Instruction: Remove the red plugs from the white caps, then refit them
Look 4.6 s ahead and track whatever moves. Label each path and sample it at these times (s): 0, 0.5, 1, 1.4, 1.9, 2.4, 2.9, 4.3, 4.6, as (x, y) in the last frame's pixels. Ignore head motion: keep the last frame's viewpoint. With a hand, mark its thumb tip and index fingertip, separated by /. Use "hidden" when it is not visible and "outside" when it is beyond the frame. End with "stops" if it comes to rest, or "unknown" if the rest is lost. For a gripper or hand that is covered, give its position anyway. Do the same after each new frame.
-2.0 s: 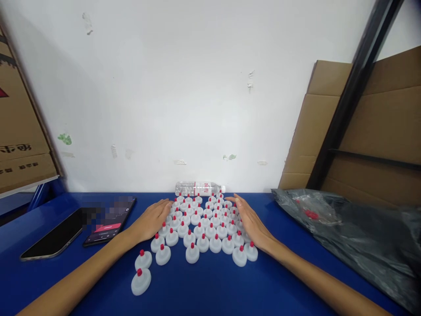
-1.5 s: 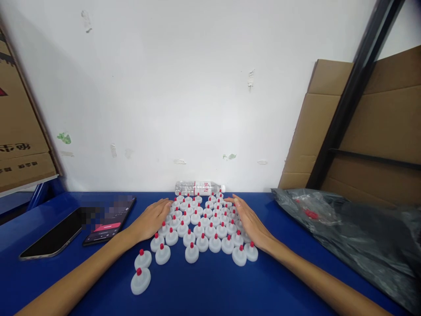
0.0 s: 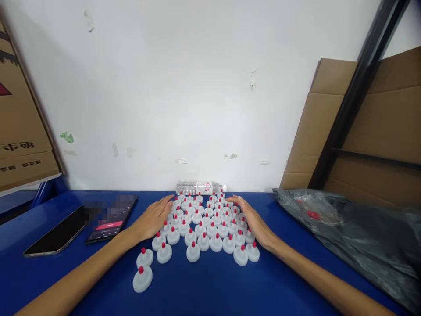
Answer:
white plastic cap: hidden hidden hidden hidden hidden hidden hidden (214, 231) (211, 239)
left hand: (172, 202)/(173, 196) (172, 202)/(174, 197) (171, 206)/(173, 202) (171, 203)/(176, 199) (171, 194)/(177, 186) (165, 193)/(171, 187) (163, 191)/(172, 191) (204, 240)/(208, 238) (201, 243)/(205, 247)
right hand: (242, 200)/(227, 199) (240, 199)/(226, 200) (240, 200)/(226, 200) (240, 200)/(226, 200) (234, 214)/(224, 199) outside (175, 254)/(165, 238) (208, 238)/(208, 224) (203, 249)/(206, 236)

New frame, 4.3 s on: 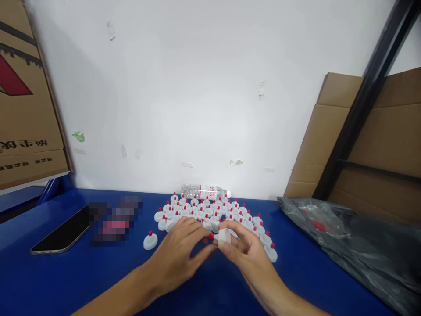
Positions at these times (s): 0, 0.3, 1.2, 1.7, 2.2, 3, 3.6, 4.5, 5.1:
white plastic cap: (224, 237) (220, 246) (237, 225) (219, 264) (216, 268) stops
white plastic cap: hidden hidden hidden hidden (196, 226) (222, 245) (233, 230) (226, 254) (229, 254)
white plastic cap: hidden hidden hidden hidden hidden hidden hidden (192, 227) (212, 236)
small red plug: (211, 236) hidden hidden (196, 258) (196, 261) stops
small red plug: hidden hidden hidden hidden hidden (214, 241) (206, 247) (196, 253) (196, 253)
left hand: (213, 246)/(217, 244) (210, 249)/(213, 254) (212, 241)/(203, 263) (199, 258)/(203, 253) (196, 229)/(203, 219) (215, 245)/(212, 244) (205, 241)/(197, 253) (193, 232)/(194, 223) (213, 243)/(218, 230)
right hand: (219, 244)/(217, 230) (213, 255)/(215, 241) (233, 232)/(228, 215) (215, 269)/(215, 267) (216, 262)/(210, 259) (216, 260)/(214, 233) (232, 236)/(226, 226) (226, 239)/(224, 247) (225, 253)/(218, 237)

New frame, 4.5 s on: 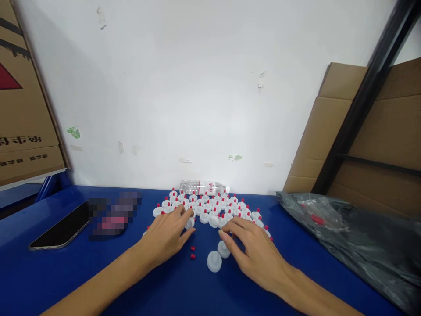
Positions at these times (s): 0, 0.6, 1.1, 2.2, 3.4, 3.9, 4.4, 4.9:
white plastic cap: (148, 236) (148, 236) (148, 236) hidden hidden (154, 236) (216, 233) (224, 237)
white plastic cap: (189, 222) (209, 231) (213, 236) (234, 216) (224, 236) stops
small red plug: hidden (217, 225) (211, 229) (191, 207) (196, 240) stops
left hand: (190, 227)/(192, 219) (210, 238)/(216, 225) (222, 248)/(214, 222) (195, 207)/(187, 224) (196, 237)/(198, 240) (158, 215)/(147, 223) (210, 233)/(203, 235) (208, 223)/(201, 252)
right hand: (223, 234)/(222, 241) (222, 247)/(215, 232) (209, 257)/(212, 230) (234, 220)/(228, 212) (227, 234)/(221, 236) (231, 229)/(223, 230) (219, 251)/(216, 221) (226, 241)/(217, 229)

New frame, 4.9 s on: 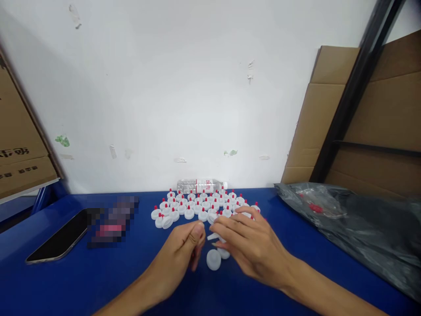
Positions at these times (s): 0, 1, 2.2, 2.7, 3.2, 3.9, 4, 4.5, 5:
white plastic cap: (218, 237) (241, 252) stops
white plastic cap: hidden hidden (248, 223) (222, 249) (221, 248) (247, 213) (247, 220) (236, 236) (236, 236)
small red plug: hidden hidden hidden (211, 248) hidden hidden hidden hidden (194, 234)
left hand: (202, 224)/(197, 253) (195, 231)/(201, 233) (193, 225)/(203, 223) (214, 248)/(212, 245) (214, 243)/(206, 264) (190, 217)/(195, 222) (189, 217)/(196, 221) (189, 225)/(196, 226) (190, 229)/(198, 231)
right hand: (221, 240)/(212, 229) (237, 248)/(241, 251) (238, 225)/(242, 219) (218, 250)/(216, 239) (216, 257)/(214, 241) (239, 215)/(239, 215) (238, 222)/(240, 223) (231, 221)/(233, 224) (229, 225)/(232, 232)

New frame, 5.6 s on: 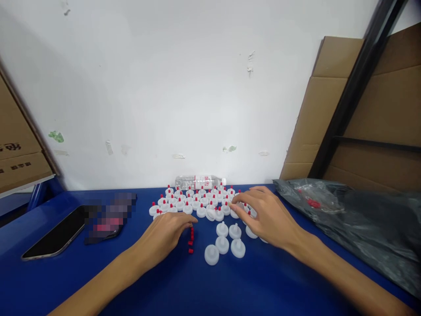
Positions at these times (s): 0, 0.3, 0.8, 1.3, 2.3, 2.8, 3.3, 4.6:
white plastic cap: (249, 212) (229, 213) (217, 243) (232, 213) (230, 220) (230, 220) (230, 220) hidden
white plastic cap: (251, 232) (251, 232) (251, 232) (251, 232) (251, 232) (253, 230) (244, 230) (219, 251)
small red plug: hidden (218, 209) hidden hidden (194, 227) (193, 227) (193, 227) hidden
left hand: (187, 221)/(198, 224) (193, 220)/(201, 212) (203, 237)/(199, 256) (189, 214)/(192, 217) (191, 223)/(197, 227) (190, 219)/(198, 219) (190, 218)/(198, 216) (210, 257)/(208, 260)
right hand: (233, 207)/(233, 207) (229, 223)/(221, 212) (220, 248)/(219, 253) (231, 214)/(230, 217) (238, 204)/(241, 211) (249, 227)/(250, 223) (249, 236)/(247, 228) (217, 263)/(213, 240)

